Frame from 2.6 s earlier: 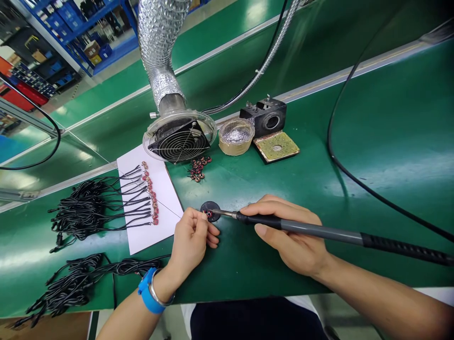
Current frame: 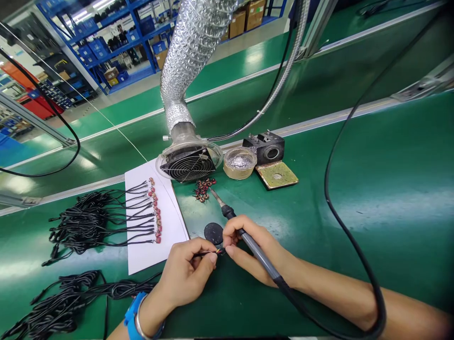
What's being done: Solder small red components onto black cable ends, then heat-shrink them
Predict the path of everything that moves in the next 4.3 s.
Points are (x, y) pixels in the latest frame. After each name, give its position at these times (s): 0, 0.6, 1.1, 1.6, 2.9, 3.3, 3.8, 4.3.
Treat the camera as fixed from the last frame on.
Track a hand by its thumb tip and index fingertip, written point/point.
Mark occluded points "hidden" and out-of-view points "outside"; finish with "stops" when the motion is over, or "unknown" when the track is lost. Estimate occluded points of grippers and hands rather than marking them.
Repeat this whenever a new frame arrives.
soldering iron: (252, 244) (250, 258) (251, 253) (253, 251) (255, 252) (256, 251) (258, 248) (257, 245)
thin silver solder wire: (124, 137) (131, 138) (131, 136) (130, 143) (122, 148) stops
left hand: (215, 254)/(218, 258) (220, 265)/(225, 273) (217, 263)/(219, 269) (217, 263)/(221, 267) (218, 261)/(221, 262) (219, 262)/(223, 262) (218, 258)/(222, 261) (216, 259)/(220, 258)
right hand: (229, 247)/(228, 239) (235, 262)/(224, 252) (236, 265)/(225, 246) (231, 259)/(223, 242) (230, 254)/(230, 248) (231, 253)/(231, 246) (235, 257)/(231, 244) (234, 260)/(226, 238)

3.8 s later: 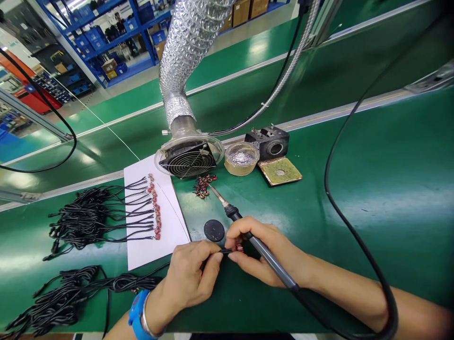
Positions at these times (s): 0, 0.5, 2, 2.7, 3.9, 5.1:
soldering iron: (258, 246) (257, 243) (248, 237) (254, 246) hidden (163, 258)
bundled black cable: (131, 281) (132, 281) (129, 283) (130, 283) (149, 296) (88, 241)
thin silver solder wire: (121, 140) (120, 142) (123, 146) (123, 145) (68, 174) (71, 185)
left hand: (217, 256)/(222, 258) (216, 256)/(219, 255) (213, 262)/(214, 266) (214, 259)/(217, 262) (138, 302)/(136, 294) (77, 249)/(85, 237)
right hand: (235, 254)/(231, 241) (234, 257)/(226, 236) (224, 254)/(230, 234) (232, 253)/(229, 245) unknown

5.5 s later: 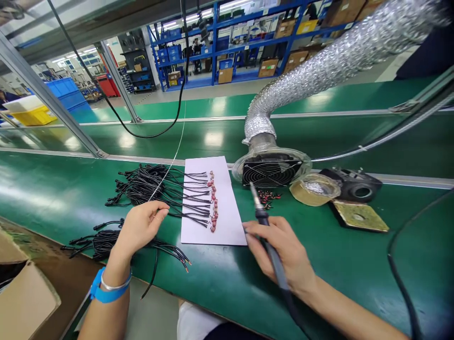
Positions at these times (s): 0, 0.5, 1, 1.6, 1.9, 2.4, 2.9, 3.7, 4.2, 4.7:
soldering iron: (272, 251) (290, 215) (293, 214) (306, 248) (306, 248) (306, 246) (322, 249) (321, 245) (301, 245) (302, 244)
small red component: hidden hidden (272, 208) (273, 242) (271, 240) (270, 241) (275, 239) (274, 239) (272, 239) (269, 239)
thin silver solder wire: (175, 156) (231, 133) (219, 127) (215, 132) (214, 135) (215, 134) (215, 134) (219, 132) (219, 137) (222, 131)
left hand: (166, 210)/(168, 210) (261, 226)/(256, 231) (259, 224)/(256, 230) (265, 241)/(272, 240) (263, 240)/(270, 240) (265, 241)/(275, 238) (268, 233)/(269, 242) (272, 239)/(270, 244) (267, 231)/(267, 238) (268, 229)/(266, 236)
right hand: (252, 236)/(248, 232) (279, 210)/(282, 208) (281, 215)/(283, 213) (292, 242)/(291, 240) (287, 241)/(291, 241) (289, 241)/(289, 237) (298, 241)/(301, 238) (301, 238)/(301, 235) (295, 239)/(281, 235) (295, 248)/(287, 234)

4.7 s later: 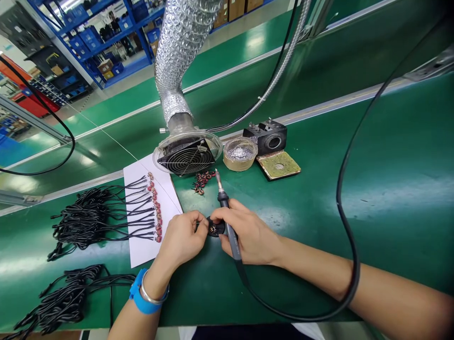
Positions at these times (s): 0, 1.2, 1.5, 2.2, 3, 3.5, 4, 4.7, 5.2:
soldering iron: (231, 229) (232, 227) (235, 220) (232, 226) (235, 236) (241, 249) (243, 250) (233, 252) (233, 226)
bundled black cable: hidden hidden hidden hidden (68, 301) (67, 315) outside (108, 306) (119, 293)
thin silver solder wire: (121, 145) (132, 142) (134, 142) (136, 136) (77, 213) (42, 206) (67, 185) (110, 148) (115, 133)
left hand: (205, 224)/(205, 232) (214, 236)/(211, 231) (209, 232)/(214, 230) (188, 225)/(190, 223) (111, 271)/(107, 263) (90, 307)/(101, 290) outside (190, 256)/(200, 253) (206, 232)/(204, 245)
right hand: (228, 233)/(216, 225) (223, 227)/(210, 220) (230, 221)/(216, 214) (223, 224)/(212, 221) (225, 234)/(213, 234) (219, 240)/(214, 236) (219, 235)/(213, 231) (213, 255)/(208, 250) (214, 232)/(214, 219)

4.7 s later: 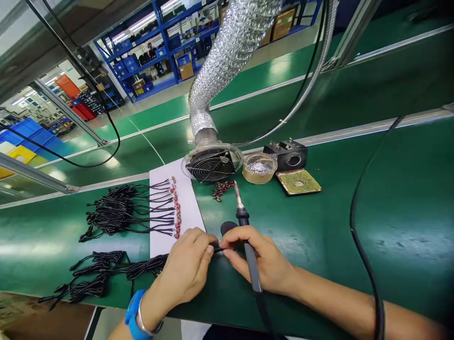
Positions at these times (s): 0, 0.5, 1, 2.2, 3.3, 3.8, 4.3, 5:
soldering iron: (249, 249) (251, 228) (253, 237) (260, 240) (253, 240) (253, 247) (297, 247) (316, 228)
bundled black cable: (145, 267) (154, 260) (153, 260) (152, 254) (148, 262) (152, 258) (149, 264) (160, 259)
thin silver solder wire: (152, 149) (157, 139) (151, 144) (154, 147) (151, 157) (149, 162) (152, 155) (159, 170)
left hand: (208, 249)/(216, 249) (223, 232)/(220, 244) (225, 239)/(221, 254) (228, 232)/(225, 244) (225, 242)/(224, 247) (228, 239)/(226, 248) (221, 232)/(223, 237) (221, 231)/(221, 239)
right hand: (230, 251)/(227, 243) (231, 232)/(232, 219) (231, 242)/(230, 224) (236, 240)/(237, 229) (235, 236)/(232, 234) (239, 240)/(228, 238) (266, 229)/(254, 206) (263, 222)/(261, 224)

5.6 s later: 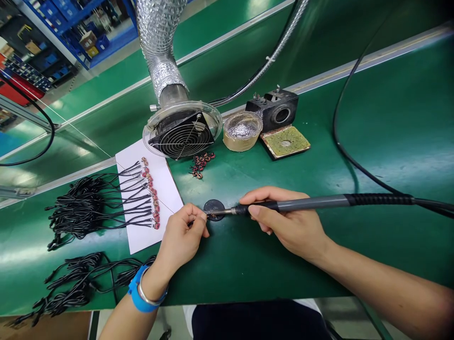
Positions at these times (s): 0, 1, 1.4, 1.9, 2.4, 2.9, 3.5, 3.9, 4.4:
soldering iron: (309, 203) (322, 216) (311, 229) (234, 229) (233, 230) (232, 232) (279, 240) (258, 228) (226, 227)
bundled black cable: (128, 274) (129, 272) (127, 273) (127, 275) (128, 273) (128, 273) (132, 273) (136, 275) (137, 275)
thin silver solder wire: (117, 159) (120, 161) (115, 157) (113, 158) (114, 159) (115, 163) (168, 209) (169, 213) (170, 212)
right hand: (248, 205)/(242, 206) (256, 209)/(248, 206) (251, 211)/(243, 202) (211, 219)/(202, 219) (218, 222)/(206, 218) (220, 224)/(203, 216) (246, 215)/(229, 204) (234, 217)/(223, 218) (213, 221)/(205, 221)

